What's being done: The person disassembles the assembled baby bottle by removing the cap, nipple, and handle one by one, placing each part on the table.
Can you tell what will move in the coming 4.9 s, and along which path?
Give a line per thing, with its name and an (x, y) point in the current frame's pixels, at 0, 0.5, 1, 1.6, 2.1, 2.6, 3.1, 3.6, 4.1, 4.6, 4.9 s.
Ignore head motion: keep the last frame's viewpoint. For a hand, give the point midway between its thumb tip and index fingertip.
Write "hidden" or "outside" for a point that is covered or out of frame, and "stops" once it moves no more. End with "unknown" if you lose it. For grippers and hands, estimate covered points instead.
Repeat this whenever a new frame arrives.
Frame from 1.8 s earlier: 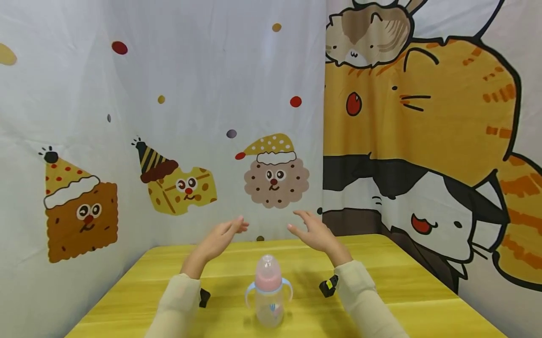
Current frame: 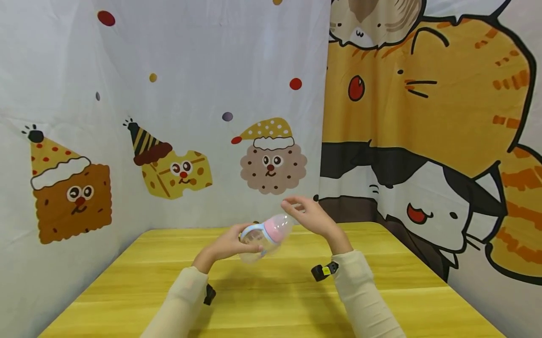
clear baby bottle body: (256, 244) (253, 227) (259, 225) (261, 222) (265, 220) (265, 219) (258, 218) (257, 216) (253, 209) (249, 206) (248, 205)
clear dome bottle cap: (283, 223) (282, 207) (288, 206) (288, 202) (294, 197) (295, 197) (301, 193) (310, 192) (309, 196) (312, 206) (311, 214)
pink nipple ring with straw: (273, 231) (272, 215) (279, 212) (280, 209) (284, 204) (283, 205) (278, 202) (278, 200) (272, 193) (269, 190) (268, 189)
light blue bottle handle ring: (266, 235) (265, 219) (272, 217) (274, 213) (277, 209) (277, 211) (272, 208) (271, 206) (266, 200) (263, 197) (260, 196)
left hand: (264, 241) (259, 226) (265, 224) (265, 229) (269, 227) (267, 228) (263, 223) (262, 222) (256, 215) (252, 212) (251, 211)
right hand: (284, 203) (276, 206) (281, 206) (283, 201) (290, 196) (294, 194) (303, 189) (310, 186) (307, 194) (311, 204) (313, 213)

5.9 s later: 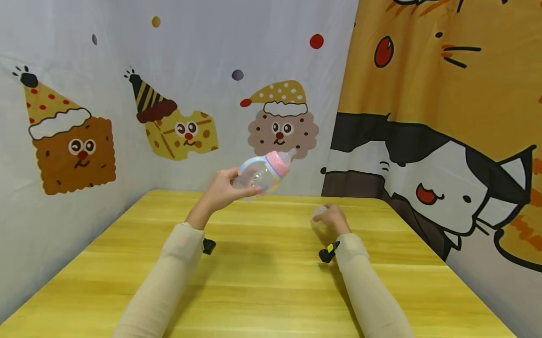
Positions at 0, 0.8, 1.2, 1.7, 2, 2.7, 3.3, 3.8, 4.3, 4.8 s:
clear baby bottle body: (257, 177) (259, 180) (259, 181) (259, 181) (263, 183) (268, 190) stops
pink nipple ring with straw: (278, 163) (281, 166) (280, 166) (280, 167) (287, 172) (297, 183) (296, 184) (294, 183) (296, 174) (296, 176)
light blue bottle handle ring: (271, 169) (273, 172) (273, 172) (273, 173) (279, 176) (287, 182) stops
left hand: (258, 185) (261, 187) (260, 188) (260, 188) (265, 191) (276, 193) (275, 193) (270, 195) stops
right hand: (321, 213) (323, 211) (319, 182) (314, 161) (308, 159) (296, 179) (292, 179) (289, 178) (294, 175) (296, 168)

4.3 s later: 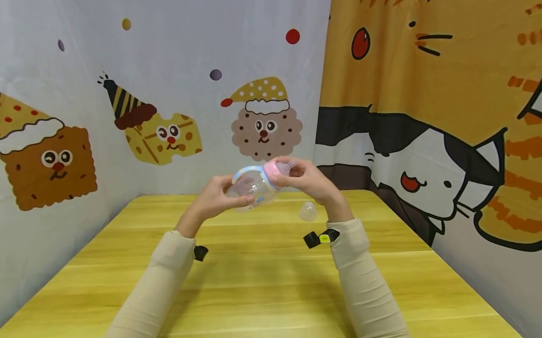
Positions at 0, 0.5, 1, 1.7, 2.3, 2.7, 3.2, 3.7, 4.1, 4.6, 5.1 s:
pink nipple ring with straw: (276, 172) (276, 174) (279, 180) (283, 187) (282, 186) (281, 185) (278, 180) stops
light blue bottle handle ring: (265, 177) (265, 178) (268, 182) stops
right hand: (274, 173) (276, 166) (280, 162) (280, 182) (279, 182) (279, 184) (278, 182) (282, 164) (281, 168) (281, 173) (281, 175)

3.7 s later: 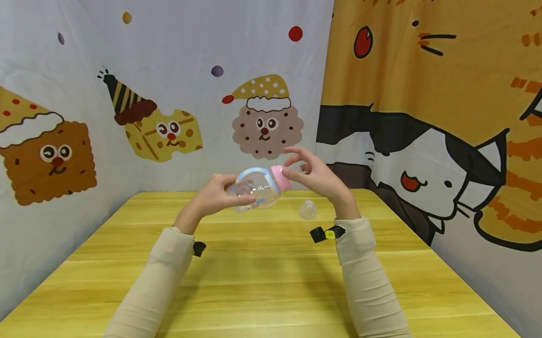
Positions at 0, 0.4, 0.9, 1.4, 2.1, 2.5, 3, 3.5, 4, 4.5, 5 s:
pink nipple ring with straw: (281, 177) (284, 180) (285, 181) (283, 177) (282, 173) (285, 166) (294, 152) (304, 145) (311, 140) (300, 146) (295, 150)
right hand: (284, 162) (283, 167) (283, 171) (282, 173) (284, 174) (287, 167) (295, 155) (306, 146) (314, 141) (302, 148) (297, 152)

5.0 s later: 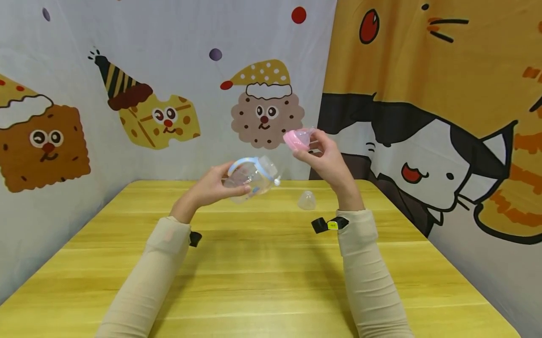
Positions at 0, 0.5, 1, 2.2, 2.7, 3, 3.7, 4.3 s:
clear baby bottle body: (249, 179) (250, 179) (248, 177) (248, 177) (246, 176) (246, 176) (244, 175) (239, 171)
pink nipple ring with straw: (297, 141) (295, 148) (293, 156) (290, 179) (288, 182) (288, 183) (290, 185) (284, 182)
light blue bottle handle ring: (263, 170) (264, 169) (262, 169) (263, 170) (261, 168) (260, 168) (259, 167) (252, 162)
left hand: (250, 179) (250, 180) (249, 178) (248, 179) (247, 178) (246, 177) (246, 176) (239, 172)
right hand: (299, 143) (296, 151) (294, 161) (292, 185) (290, 186) (290, 188) (291, 186) (285, 184)

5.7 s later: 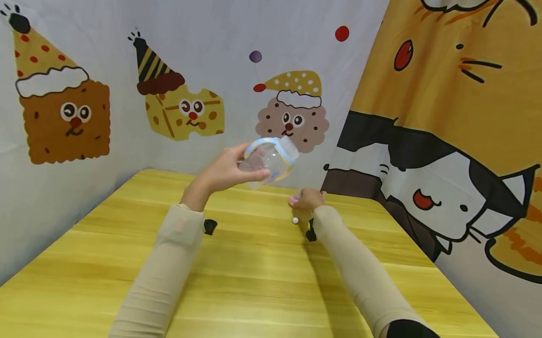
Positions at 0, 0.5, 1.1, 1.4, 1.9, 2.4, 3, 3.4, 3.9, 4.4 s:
light blue bottle handle ring: (283, 152) (283, 154) (285, 155) (285, 155) (292, 153) (288, 151) (289, 151) (291, 146) (305, 128) (307, 134)
right hand: (297, 204) (303, 196) (306, 175) (307, 169) (302, 171) (286, 177) (284, 178) (287, 175) (296, 166) (298, 168)

